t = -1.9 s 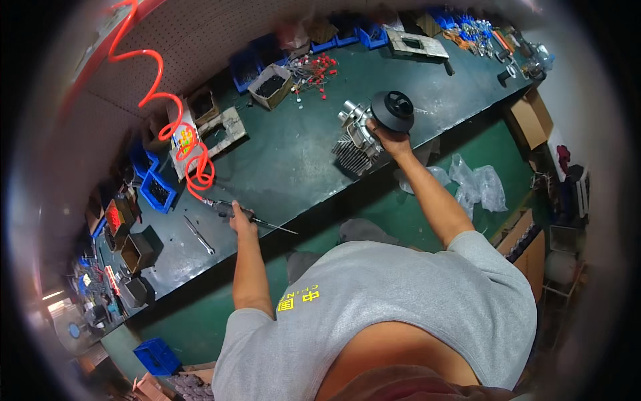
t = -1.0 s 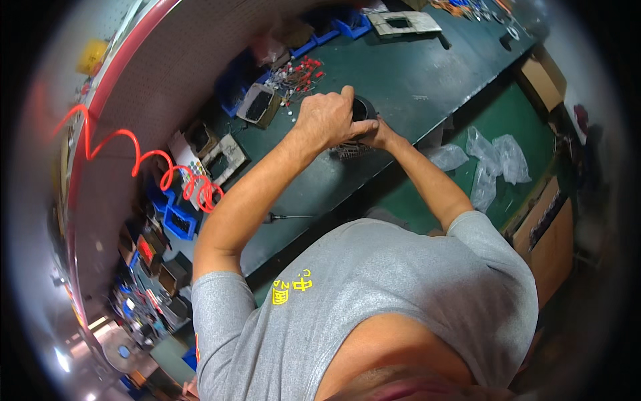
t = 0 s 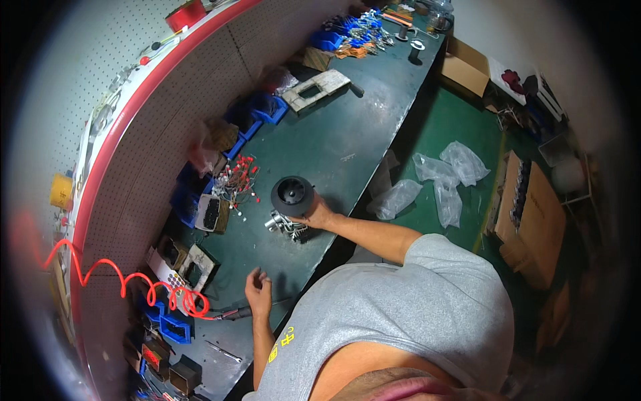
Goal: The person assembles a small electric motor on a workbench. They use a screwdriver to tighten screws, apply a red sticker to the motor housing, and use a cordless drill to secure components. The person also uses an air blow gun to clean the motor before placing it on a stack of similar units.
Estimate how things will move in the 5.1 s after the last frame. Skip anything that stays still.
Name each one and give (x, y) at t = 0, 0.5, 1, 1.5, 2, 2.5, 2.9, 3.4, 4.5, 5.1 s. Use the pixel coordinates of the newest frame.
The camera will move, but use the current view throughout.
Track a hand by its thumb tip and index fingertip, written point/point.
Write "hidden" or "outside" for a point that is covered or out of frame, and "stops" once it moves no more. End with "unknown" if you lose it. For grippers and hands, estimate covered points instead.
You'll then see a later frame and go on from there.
finned metal motor with black round cover: (291, 206) (338, 129) (363, 99) (352, 108) (354, 102) (348, 115) (348, 115) (353, 110) (397, 66) (405, 54)
left hand: (266, 278)/(258, 268) (300, 157)/(291, 151) (363, 100)/(342, 93) (357, 76)/(333, 73) (321, 119)/(310, 122) (348, 300)/(349, 307) (336, 301)/(338, 302) (328, 308)/(332, 310) (344, 269)/(345, 270) (366, 228)/(364, 232)
right hand: (289, 217)/(287, 194) (335, 151)/(326, 131) (350, 126)/(341, 108) (349, 128)/(341, 110) (350, 124)/(354, 100) (386, 155)/(385, 143) (357, 151)/(365, 136) (342, 121)/(359, 104) (390, 73)/(388, 65) (402, 60)/(400, 55)

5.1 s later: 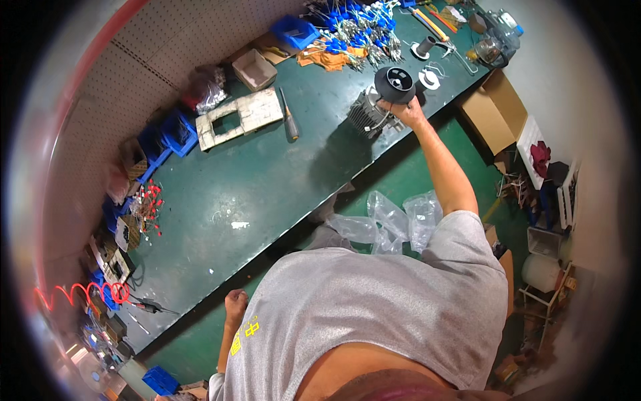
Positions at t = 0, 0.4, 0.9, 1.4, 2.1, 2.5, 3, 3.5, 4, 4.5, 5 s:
finned metal motor with black round cover: (384, 100) (386, 101) (398, 90) hidden hidden hidden hidden hidden hidden hidden hidden
finned silver motor housing with open end: hidden hidden hidden (121, 348) (121, 348) (121, 348) (121, 348) (120, 346) (117, 362) (112, 359) (113, 358)
left hand: (244, 292)/(244, 292) (247, 292)/(247, 290) (267, 311)/(268, 312) (267, 350)/(271, 349) (236, 374)/(238, 373) (227, 375)/(229, 374) (170, 390)/(171, 389) (136, 368)/(138, 365) (122, 365)/(121, 355) (119, 363)/(112, 353) (119, 362)/(114, 354)
right hand: (379, 104)/(382, 93) (384, 107)/(388, 98) (422, 116)/(421, 116) (226, 267)/(225, 264) (153, 330)/(155, 332) (151, 347)/(153, 347) (124, 344)/(125, 338) (116, 335)/(118, 331) (123, 362)/(118, 351) (119, 358)/(113, 348) (120, 357)/(114, 348)

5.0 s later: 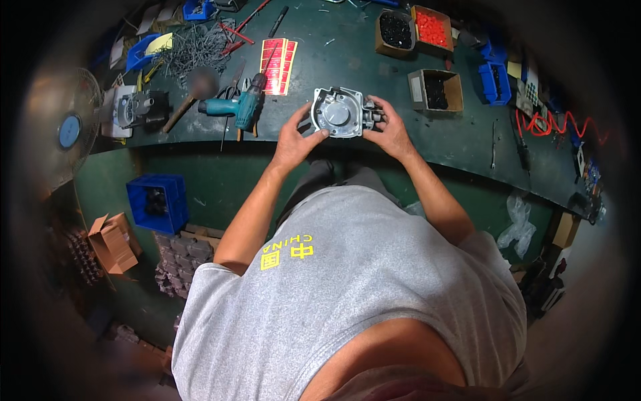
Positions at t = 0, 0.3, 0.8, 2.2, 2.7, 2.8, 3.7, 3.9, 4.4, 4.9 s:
red T-handle wrench: (231, 48) (231, 48) (231, 48) (231, 48) (231, 48) (231, 48) (232, 32) (224, 73) (307, 117) (336, 79)
left hand: (328, 134)/(312, 104) (325, 132)/(313, 107) (305, 131)/(296, 114) (229, 112)/(234, 95) (234, 74)/(238, 65) (237, 56)/(243, 45) (239, 30)/(235, 31) (240, 65)/(235, 65) (304, 124)/(308, 116) (345, 95)/(334, 94)
right hand: (363, 131)/(368, 99) (364, 132)/(369, 98) (371, 135)/(381, 97) (373, 136)/(383, 109) (382, 131)/(391, 108) (385, 131)/(393, 109) (380, 124)/(392, 104) (362, 124)/(375, 94) (354, 126)/(361, 93) (352, 126)/(360, 91)

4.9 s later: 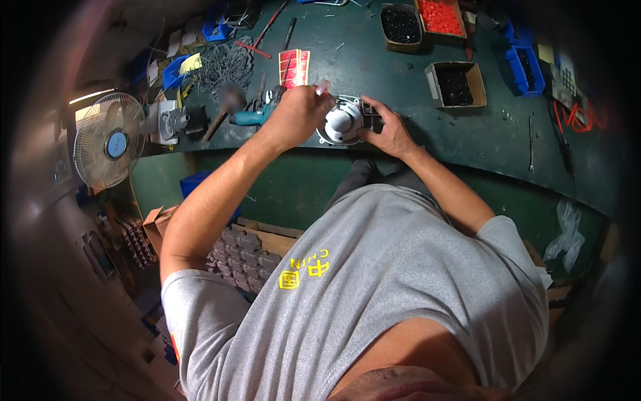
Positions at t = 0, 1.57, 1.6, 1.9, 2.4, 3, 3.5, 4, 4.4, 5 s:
red T-handle wrench: (322, 92) (329, 141) (329, 141) (331, 117) (340, 114) (307, 155) (322, 149) (326, 145) (317, 150) (292, 141)
left hand: (334, 106)/(326, 106) (336, 150)/(333, 150) (337, 149)/(333, 150) (352, 123)/(355, 135) (353, 126)/(348, 138) (314, 155)/(320, 154) (321, 157)/(318, 158) (328, 153)/(320, 150) (322, 155)/(318, 158) (298, 141)/(302, 139)

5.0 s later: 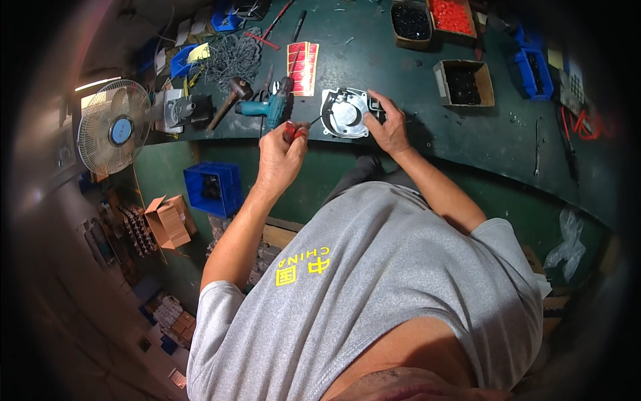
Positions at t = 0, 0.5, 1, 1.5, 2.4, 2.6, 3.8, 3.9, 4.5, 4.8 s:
red T-handle wrench: (296, 130) (296, 109) (310, 112) (304, 111) (311, 109) (307, 115) (311, 114) (303, 112) (296, 112) (313, 119)
left hand: (303, 131)/(307, 129) (305, 111)/(310, 117) (312, 120)/(312, 116) (282, 91)/(299, 110) (296, 115)/(312, 108) (312, 121)/(308, 98) (314, 125)/(308, 112) (304, 93)/(303, 99) (281, 137)/(308, 102) (299, 133)/(302, 108)
right hand: (368, 115)/(371, 92) (367, 114)/(371, 92) (368, 115)/(369, 92) (368, 113)/(369, 91) (367, 113)/(368, 91) (367, 112)/(368, 90) (367, 111)/(367, 91) (367, 110)/(367, 89) (338, 119)/(329, 102) (341, 121)/(333, 107)

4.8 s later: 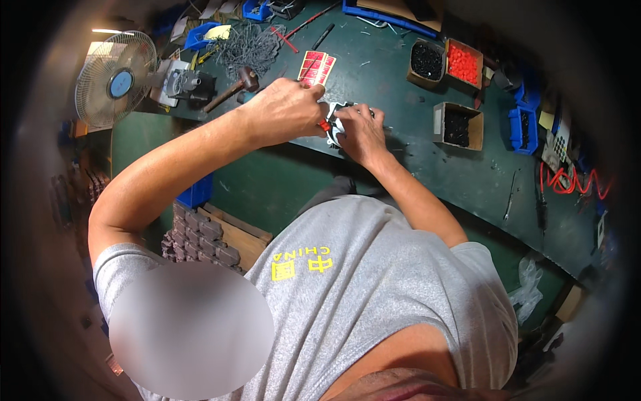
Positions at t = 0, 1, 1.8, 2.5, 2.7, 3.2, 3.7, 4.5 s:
finned silver motor housing with open end: (339, 123) (340, 127) (339, 123) (338, 123) (338, 124) (341, 121) (339, 124) (336, 137)
left hand: (308, 132)/(317, 110) (324, 113)/(328, 98) (315, 89)/(323, 85) (312, 97)/(313, 93) (318, 133)/(320, 115) (329, 122)/(327, 100) (325, 107)/(318, 96) (324, 122)/(336, 107)

